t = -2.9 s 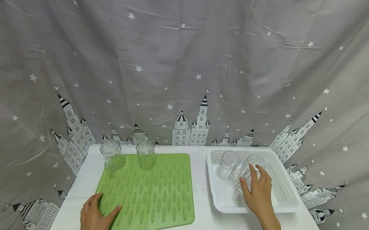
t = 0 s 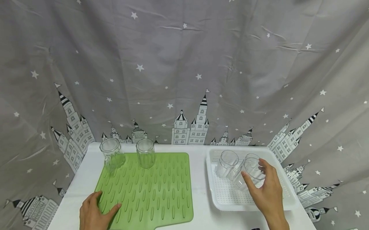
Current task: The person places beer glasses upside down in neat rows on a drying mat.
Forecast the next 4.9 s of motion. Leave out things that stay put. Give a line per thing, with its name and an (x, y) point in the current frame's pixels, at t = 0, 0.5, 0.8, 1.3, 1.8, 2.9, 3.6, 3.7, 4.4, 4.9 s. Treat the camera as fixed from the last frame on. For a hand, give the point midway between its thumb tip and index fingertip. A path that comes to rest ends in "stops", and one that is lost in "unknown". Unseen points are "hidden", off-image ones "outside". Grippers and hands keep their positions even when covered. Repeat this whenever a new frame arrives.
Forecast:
clear glass beer mug: (248, 174) (231, 171) (221, 171) (206, 171) (193, 177) (186, 182) (186, 182) (187, 182) (183, 183) (173, 186)
left hand: (104, 198) (104, 198) (109, 195) (146, 188) (166, 182) (175, 188) (177, 189) (176, 189) (165, 182) (157, 178)
right hand: (244, 166) (224, 163) (214, 163) (199, 163) (185, 167) (180, 172) (179, 174) (180, 173) (198, 166) (205, 165)

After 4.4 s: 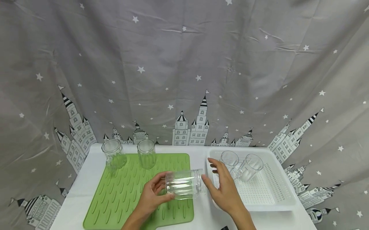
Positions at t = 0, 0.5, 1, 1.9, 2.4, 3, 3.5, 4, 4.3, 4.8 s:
clear glass beer mug: (183, 183) (173, 186) (166, 190) (166, 192) (167, 192) (167, 193) (171, 183) (174, 166) (174, 158) (175, 158)
left hand: (165, 182) (158, 178) (159, 178) (159, 180) (161, 180) (161, 180) (165, 174) (167, 160) (168, 153) (169, 151)
right hand: (198, 166) (205, 165) (208, 164) (221, 157) (241, 155) (242, 156) stops

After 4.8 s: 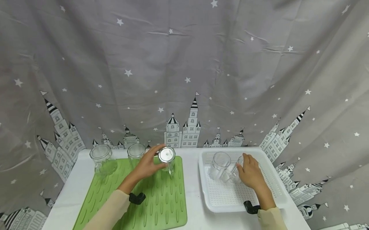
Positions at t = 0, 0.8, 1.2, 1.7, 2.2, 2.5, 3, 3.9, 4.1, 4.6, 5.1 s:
clear glass beer mug: (241, 169) (241, 169) (241, 169) (241, 169) (241, 169) (241, 169) (241, 169) (240, 168) (240, 169) (241, 169) (248, 163)
left hand: (161, 154) (161, 149) (159, 149) (149, 159) (103, 186) (97, 202) (98, 211) stops
right hand: (234, 158) (234, 158) (234, 158) (235, 159) (235, 158) (234, 159) (235, 159) (236, 162) (236, 162) (236, 161) (245, 155)

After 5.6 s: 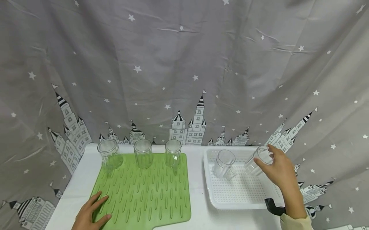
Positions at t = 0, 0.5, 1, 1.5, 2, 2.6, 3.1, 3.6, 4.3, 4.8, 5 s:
clear glass beer mug: (259, 161) (259, 162) (252, 165) (229, 166) (198, 173) (185, 178) (183, 179) (181, 184) (177, 193) stops
left hand: (105, 203) (105, 203) (105, 203) (105, 203) (104, 203) (105, 203) (126, 195) (161, 191) (169, 195) (168, 196) (165, 195)
right hand: (254, 151) (254, 153) (245, 154) (221, 157) (190, 164) (175, 167) (174, 168) (171, 174) (164, 186) (165, 186) (167, 184)

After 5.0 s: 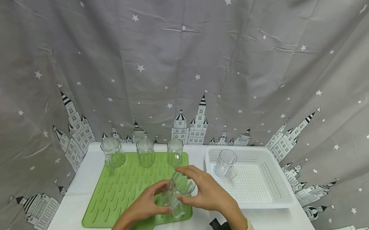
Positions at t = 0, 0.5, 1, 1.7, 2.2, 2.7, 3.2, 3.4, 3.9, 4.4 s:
clear glass beer mug: (178, 191) (172, 187) (153, 189) (140, 184) (120, 179) (118, 178) stops
left hand: (167, 193) (155, 189) (151, 180) (137, 174) (117, 169) (114, 167) (113, 165) (113, 165) (113, 165) (106, 169)
right hand: (169, 182) (177, 179) (179, 180) (184, 178) (193, 176) (207, 168) (217, 156) stops

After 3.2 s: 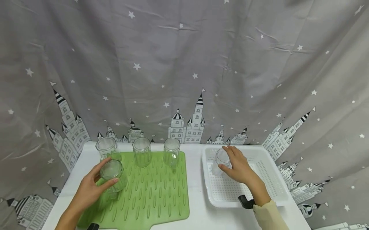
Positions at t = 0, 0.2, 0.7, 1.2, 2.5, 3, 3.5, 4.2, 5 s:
clear glass beer mug: (222, 162) (222, 162) (222, 162) (222, 162) (222, 162) (221, 162) (222, 163) (232, 157) (230, 159)
left hand: (108, 166) (109, 165) (109, 165) (101, 170) (100, 203) stops
right hand: (214, 155) (213, 154) (213, 154) (213, 154) (214, 154) (214, 154) (214, 154) (224, 147) (221, 149)

